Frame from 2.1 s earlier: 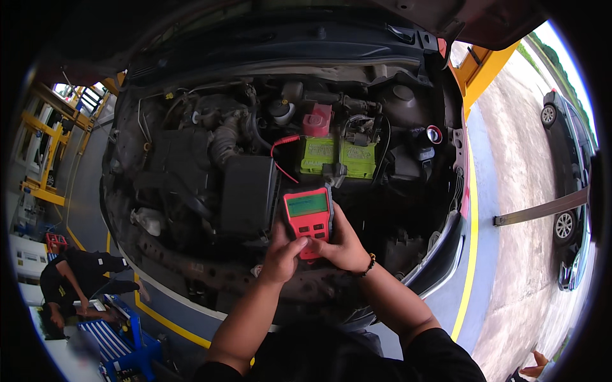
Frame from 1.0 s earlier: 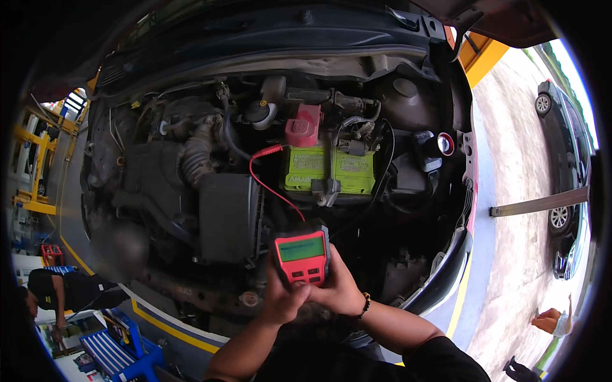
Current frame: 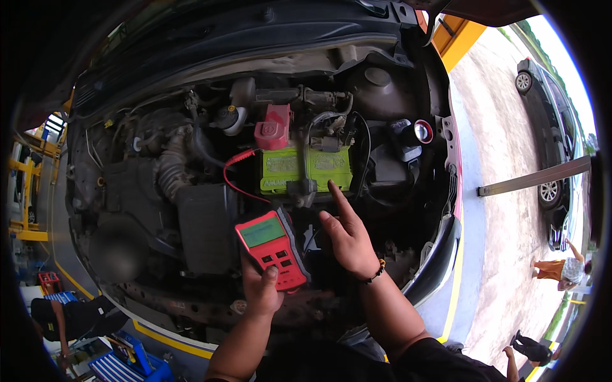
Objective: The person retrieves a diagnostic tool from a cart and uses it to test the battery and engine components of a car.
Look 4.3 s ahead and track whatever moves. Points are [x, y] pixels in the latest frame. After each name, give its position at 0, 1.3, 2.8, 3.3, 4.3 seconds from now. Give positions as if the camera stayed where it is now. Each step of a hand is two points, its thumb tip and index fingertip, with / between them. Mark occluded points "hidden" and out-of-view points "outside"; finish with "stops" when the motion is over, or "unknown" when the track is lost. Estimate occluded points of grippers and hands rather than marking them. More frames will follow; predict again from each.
red handheld battery tester: [273, 250] [295, 246] [285, 242] [283, 241] [277, 234]
left hand: [270, 270]/[259, 233] [279, 263]/[276, 227] [289, 263]/[273, 230] [277, 256]/[270, 229] [260, 245]/[266, 226]
right hand: [323, 215]/[333, 186] [292, 269]/[293, 235] [284, 263]/[291, 240] [281, 260]/[288, 239] [276, 249]/[286, 222]

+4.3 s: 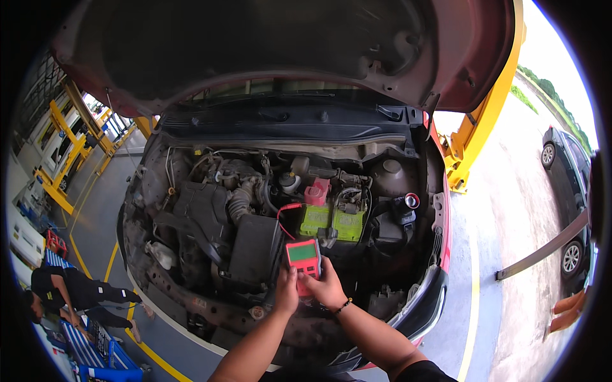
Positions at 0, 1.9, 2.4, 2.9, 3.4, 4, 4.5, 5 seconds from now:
red handheld battery tester: [304, 265] [315, 258] [302, 272] [282, 287] [310, 295] [312, 289] [301, 273] [303, 274]
left hand: [290, 267]/[297, 258] [301, 261]/[300, 250] [301, 277]/[291, 267] [284, 289]/[280, 281] [310, 297]/[304, 289] [316, 302]/[310, 285] [307, 295]/[299, 271] [305, 299]/[299, 268]
right hand: [301, 273]/[313, 260] [309, 272]/[325, 241] [298, 287]/[310, 251] [323, 267]/[331, 241] [339, 259]/[360, 233] [338, 252]/[359, 230] [305, 289]/[304, 265] [304, 291]/[304, 263]

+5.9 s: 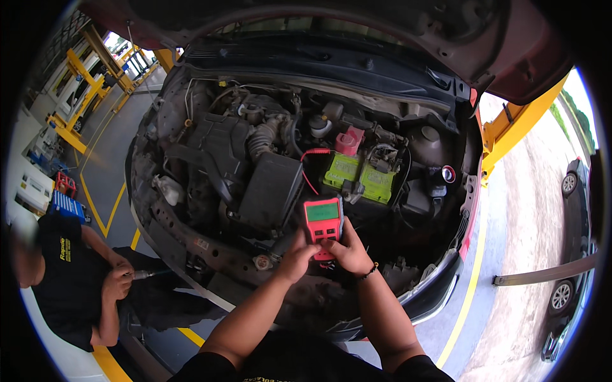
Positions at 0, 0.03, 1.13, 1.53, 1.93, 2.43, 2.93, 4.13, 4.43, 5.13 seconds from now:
red handheld battery tester: [324, 225] [325, 226] [323, 227] [325, 226] [329, 226] [327, 225] [328, 226] [338, 219] stops
left hand: [317, 247]/[318, 218] [317, 247]/[318, 218] [316, 236]/[317, 218] [318, 236]/[320, 217] [321, 237]/[323, 217] [321, 233]/[322, 215] [322, 232]/[322, 214] [330, 226]/[322, 198] [328, 225]/[322, 200] [327, 224]/[330, 213]
right hand: [323, 240]/[327, 221] [323, 239]/[327, 221] [328, 242]/[326, 216] [334, 235]/[331, 221] [335, 232]/[332, 220] [333, 231]/[331, 220] [334, 233]/[332, 216] [335, 228]/[341, 210] [344, 221]/[341, 212] [339, 225]/[338, 214]

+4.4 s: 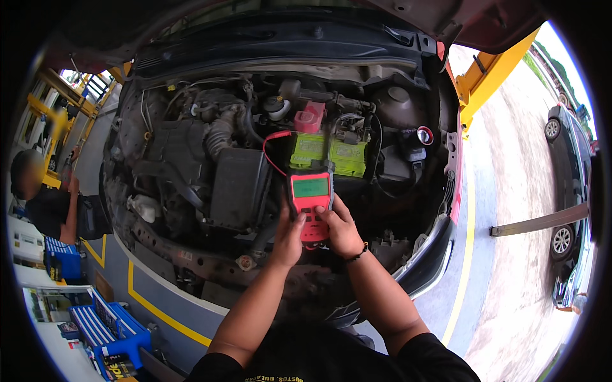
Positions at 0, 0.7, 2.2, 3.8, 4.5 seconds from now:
left hand: [302, 214]/[291, 186] [302, 212]/[303, 199] [304, 209]/[307, 200] unknown
right hand: [318, 206]/[314, 196] [314, 211]/[311, 199] [306, 217]/[311, 195] stops

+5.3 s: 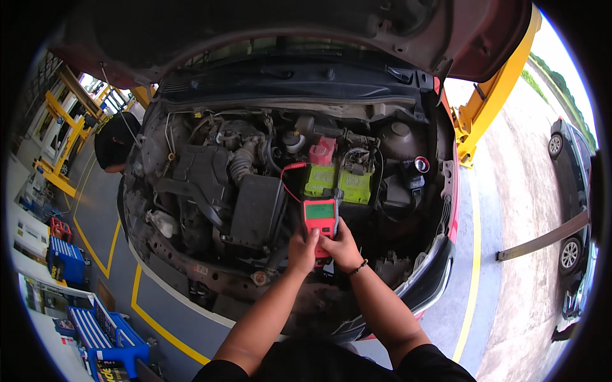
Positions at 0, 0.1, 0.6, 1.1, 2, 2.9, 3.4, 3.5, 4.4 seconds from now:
left hand: [316, 229]/[315, 223] [317, 229]/[316, 223] [316, 228]/[318, 223] [315, 228]/[318, 223] [316, 227]/[319, 224] [316, 228]/[319, 224] [324, 234]/[310, 211] [329, 246]/[304, 208] [335, 258]/[300, 208]
right hand: [316, 235]/[322, 220] [317, 236]/[323, 219] [317, 234]/[324, 220] [318, 234]/[323, 221] [318, 234]/[323, 221] [318, 235]/[322, 220] [319, 232]/[326, 216] [319, 231]/[334, 204] [320, 235]/[344, 197]

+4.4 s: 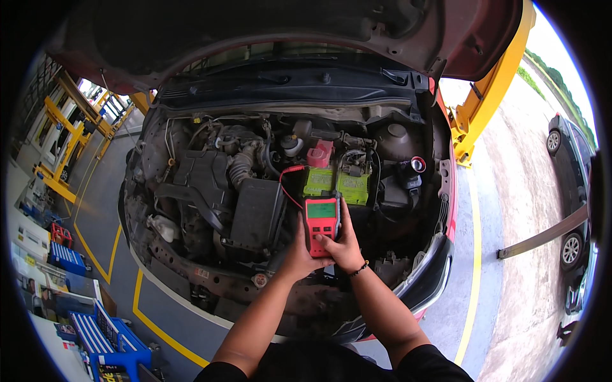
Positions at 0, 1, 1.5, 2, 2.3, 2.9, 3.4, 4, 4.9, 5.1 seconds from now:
red handheld battery tester: [322, 225] [323, 225] [321, 225] [322, 225] [326, 225] [338, 217] [335, 220] [374, 212] [360, 218] [359, 216]
red tester clamp: [294, 168] [294, 168] [294, 168] [294, 168] [294, 168] [296, 168] [275, 155] hidden hidden [346, 135]
black tester clamp: [371, 153] [371, 153] [371, 153] [371, 153] [371, 153] [371, 153] [371, 153] [368, 149] [379, 140] [358, 123]
left hand: [334, 259]/[298, 210] [335, 258]/[301, 209] [336, 259]/[303, 209] [336, 259]/[303, 209] [338, 257]/[308, 208] [292, 174]/[294, 164] [271, 156]/[278, 144] [371, 167]/[364, 151] [381, 150]/[379, 140] [363, 141]/[359, 125]
right hand: [318, 236]/[342, 198] [320, 234]/[343, 198] [320, 234]/[342, 198] [321, 233]/[342, 198] [330, 227]/[345, 199] [343, 218]/[354, 197] [340, 221]/[354, 198] [381, 216]/[381, 201] [365, 219]/[366, 202] [367, 219]/[365, 202]

